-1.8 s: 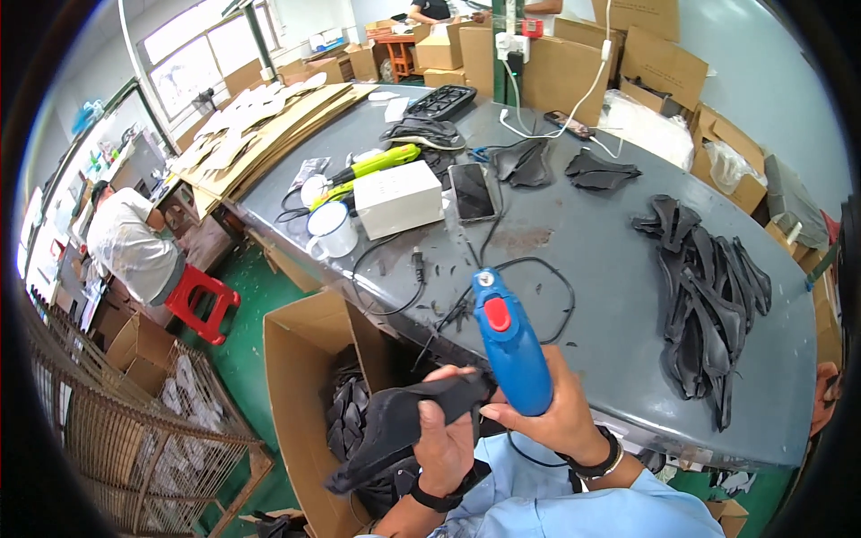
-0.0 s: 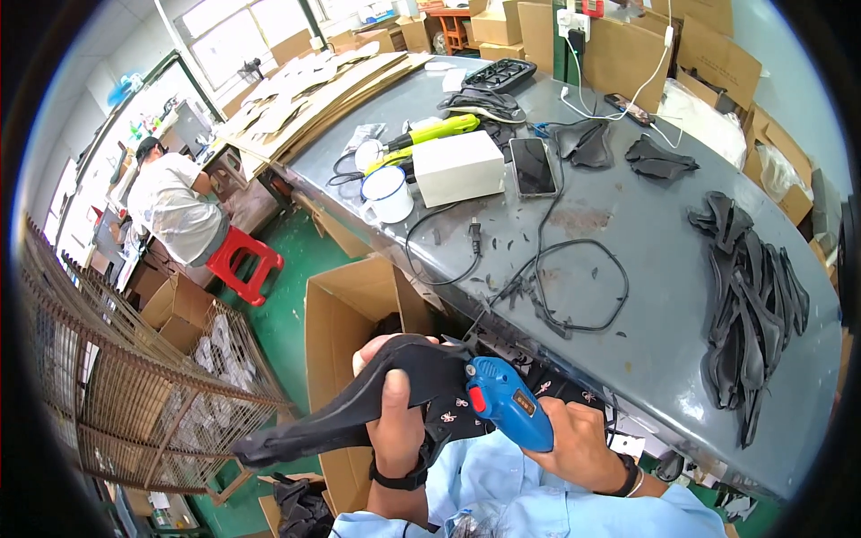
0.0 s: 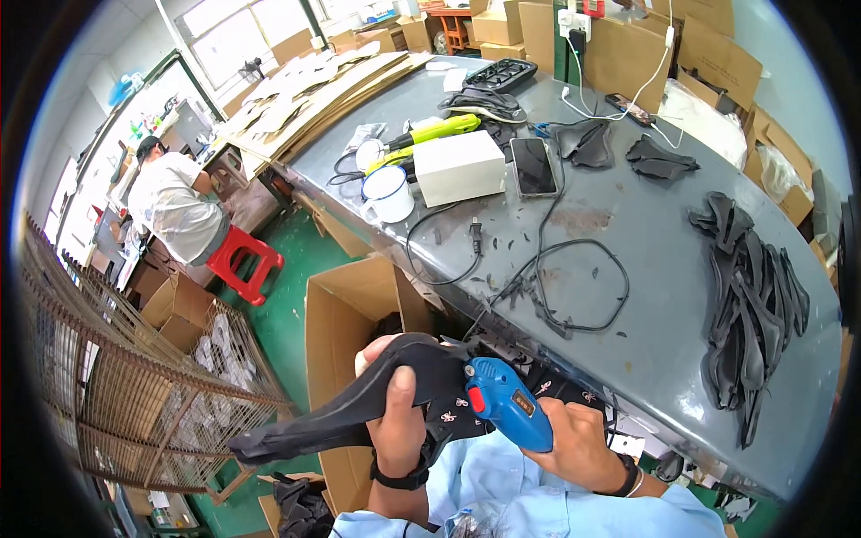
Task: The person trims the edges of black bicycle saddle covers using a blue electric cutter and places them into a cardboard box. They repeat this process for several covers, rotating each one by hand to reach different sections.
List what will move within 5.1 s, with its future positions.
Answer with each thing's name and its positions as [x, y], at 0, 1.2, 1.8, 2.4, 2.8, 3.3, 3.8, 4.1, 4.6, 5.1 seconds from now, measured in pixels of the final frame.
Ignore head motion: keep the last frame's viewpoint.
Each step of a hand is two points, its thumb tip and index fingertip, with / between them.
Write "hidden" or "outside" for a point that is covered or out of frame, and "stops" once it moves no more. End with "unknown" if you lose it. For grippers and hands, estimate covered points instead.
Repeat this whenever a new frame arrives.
blue electric cutter: [509, 402] [500, 417] [504, 425] [491, 431] [511, 403] [512, 407] [510, 410] [506, 414] [501, 419] [510, 403]
black bicycle saddle cover: [377, 394] [379, 352] [419, 387] [400, 375] [408, 413] [392, 420] [329, 388] [317, 373] [347, 375] [393, 358]
left hand: [410, 371]/[404, 337] [458, 380]/[463, 353] [491, 375]/[495, 356] [398, 355]/[405, 310] [421, 368]/[409, 338] [442, 374]/[433, 344] [428, 379]/[437, 362] [439, 387]/[448, 372] [467, 389]/[481, 365] [394, 340]/[369, 305]
right hand: [521, 443]/[537, 403] [517, 457]/[528, 420] [511, 474]/[522, 424] [507, 473]/[515, 428] [515, 450]/[540, 405] [524, 449]/[538, 405] [532, 447]/[541, 411] [534, 451]/[537, 415] [523, 454]/[530, 419] [527, 441]/[536, 405]

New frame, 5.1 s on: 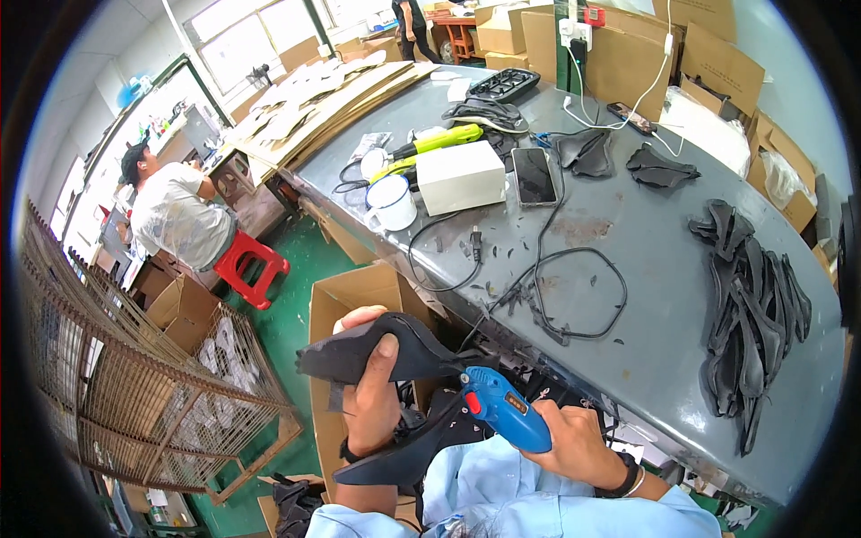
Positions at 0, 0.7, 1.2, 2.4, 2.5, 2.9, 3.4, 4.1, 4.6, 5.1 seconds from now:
blue electric cutter: [506, 408] [507, 411] [504, 408] [572, 350] [602, 327] [595, 329] [585, 335] [504, 395] [504, 400] [502, 404]
black bicycle saddle cover: [390, 360] [410, 402] [411, 400] [484, 443] [492, 417] [471, 403] [463, 393] [393, 390] [382, 374] [360, 364]
left hand: [392, 343]/[368, 310] [431, 372]/[402, 348] [441, 380]/[413, 349] [519, 437]/[535, 423] [508, 432]/[534, 418] [490, 407]/[511, 384] [463, 399]/[474, 374] [391, 401]/[390, 367] [386, 390]/[399, 353] [371, 378]/[389, 347]
right hand: [522, 445]/[531, 410] [507, 457]/[532, 416] [516, 446]/[530, 409] [551, 410]/[575, 368] [564, 392]/[587, 353] [553, 385]/[583, 358] [545, 397]/[578, 360] [499, 441]/[529, 396] [503, 445]/[532, 403] [517, 443]/[530, 404]

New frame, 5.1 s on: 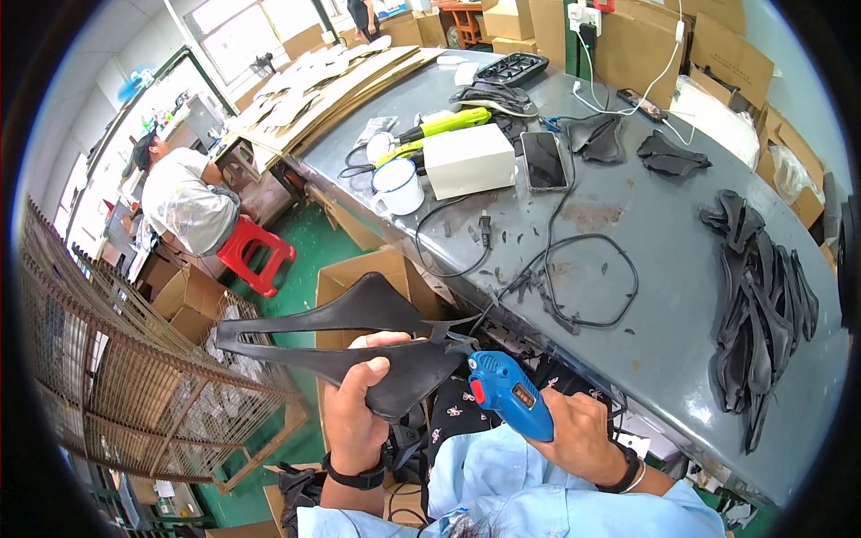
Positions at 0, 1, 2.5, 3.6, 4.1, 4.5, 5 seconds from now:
blue electric cutter: [511, 394] [536, 377] [656, 359] [654, 292] [639, 303] [636, 309] [630, 310]
black bicycle saddle cover: [366, 352] [349, 369] hidden hidden hidden hidden hidden
black bicycle saddle cover: hidden hidden [661, 274] [564, 314] [555, 350] [550, 359] [547, 362]
left hand: [377, 367]/[397, 335] [339, 365]/[346, 363] [623, 298]/[622, 288] [490, 396]/[492, 370] outside unknown
right hand: [526, 434]/[540, 394] [526, 421]/[556, 384] [617, 401]/[645, 381] [617, 331]/[643, 316] [600, 354]/[628, 324] stops

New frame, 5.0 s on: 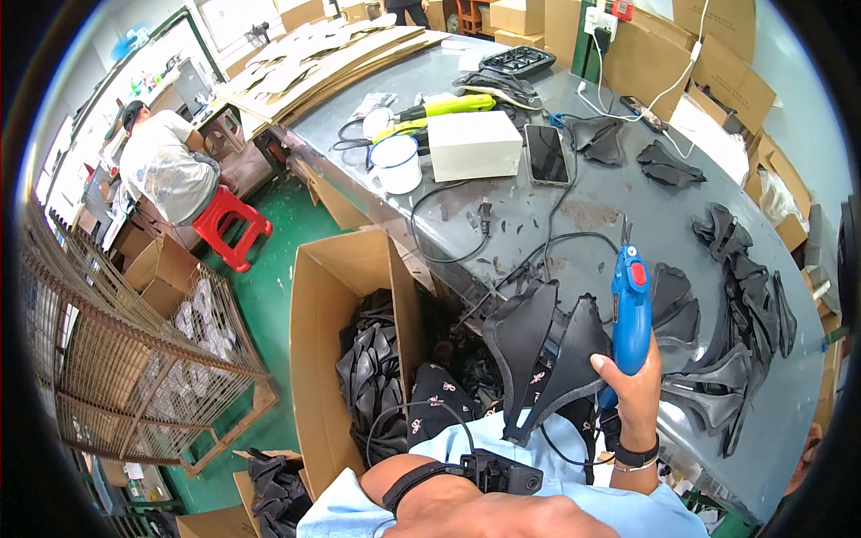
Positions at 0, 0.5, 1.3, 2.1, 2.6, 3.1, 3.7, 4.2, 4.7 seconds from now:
blue electric cutter: [631, 309] [629, 310] [578, 329] [491, 393] [510, 367] [585, 286] [583, 292] [563, 299] [492, 395]
black bicycle saddle cover: [545, 356] [541, 356] [475, 345] [445, 327] [464, 358] [492, 389] [450, 399] [420, 405] [362, 413]
right hand: [599, 356]/[622, 324] [594, 360]/[619, 328] [544, 390]/[576, 354] [487, 440]/[516, 398] [498, 425]/[535, 377] [543, 357]/[568, 318] [543, 364]/[569, 328] [526, 369]/[569, 329] [487, 446]/[523, 397]

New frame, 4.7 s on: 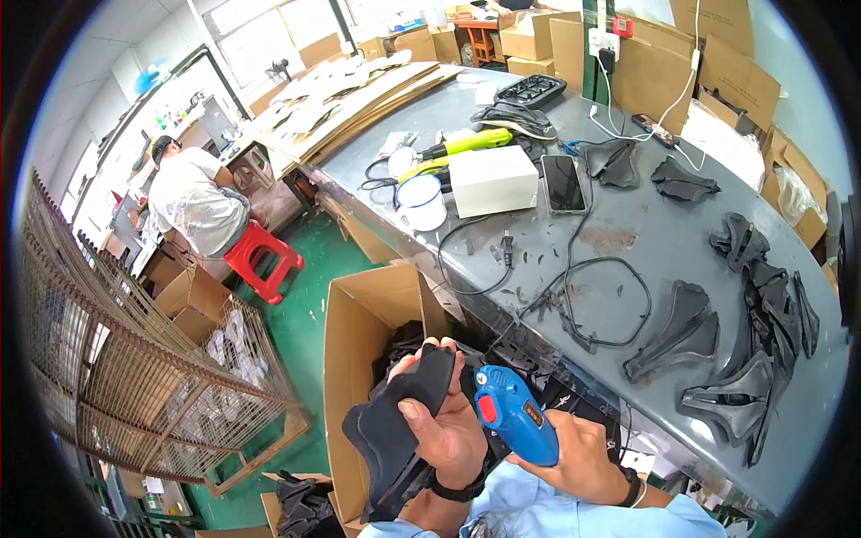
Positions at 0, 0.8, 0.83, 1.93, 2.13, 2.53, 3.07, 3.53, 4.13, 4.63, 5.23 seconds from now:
blue electric cutter: [515, 414] [516, 413] [516, 414] [516, 417] [515, 418] [510, 427] [519, 429] [508, 423] [524, 411] [565, 362] [549, 373]
black bicycle saddle cover: [394, 426] [372, 400] [369, 399] [370, 396] [351, 384] [396, 358] [433, 393] [434, 361] [406, 418] [428, 441] [432, 448]
left hand: [397, 407]/[404, 353] [426, 378]/[430, 351] [430, 375]/[432, 351] [445, 378]/[438, 350] [452, 383]/[448, 356] [460, 395]/[474, 370] [514, 398]/[519, 382] [437, 392]/[477, 345] [421, 357]/[405, 333] [524, 421]/[527, 400] [530, 431]/[536, 411]
right hand: [510, 462]/[544, 416] [518, 458]/[543, 419] [520, 457]/[543, 418] [516, 466]/[542, 424] [520, 462]/[544, 423] [522, 470]/[537, 430] [517, 483]/[536, 429] [518, 470]/[529, 420] [520, 464]/[543, 408] [539, 424]/[574, 375] [539, 431]/[567, 385]

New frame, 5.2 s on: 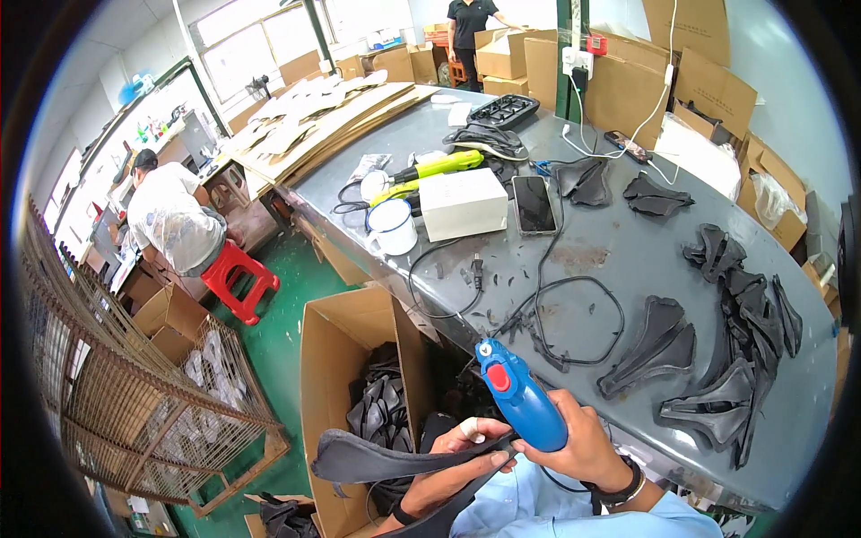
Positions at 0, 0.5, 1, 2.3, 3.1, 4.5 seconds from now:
blue electric cutter: [521, 394] [513, 389] [522, 387] [511, 394] [487, 429] [484, 445]
black bicycle saddle cover: [408, 471] [405, 477] [407, 483] [407, 481] [366, 457] [305, 429]
left hand: [504, 452]/[509, 432] [501, 449]/[505, 428] [506, 451]/[507, 428] [501, 455]/[506, 432] [395, 404]/[383, 378] [408, 426]/[416, 408]
right hand: [513, 451]/[539, 405] [512, 445]/[529, 398] [519, 445]/[532, 405] [516, 449]/[524, 404] [495, 472]/[513, 430] [514, 478]/[513, 445]

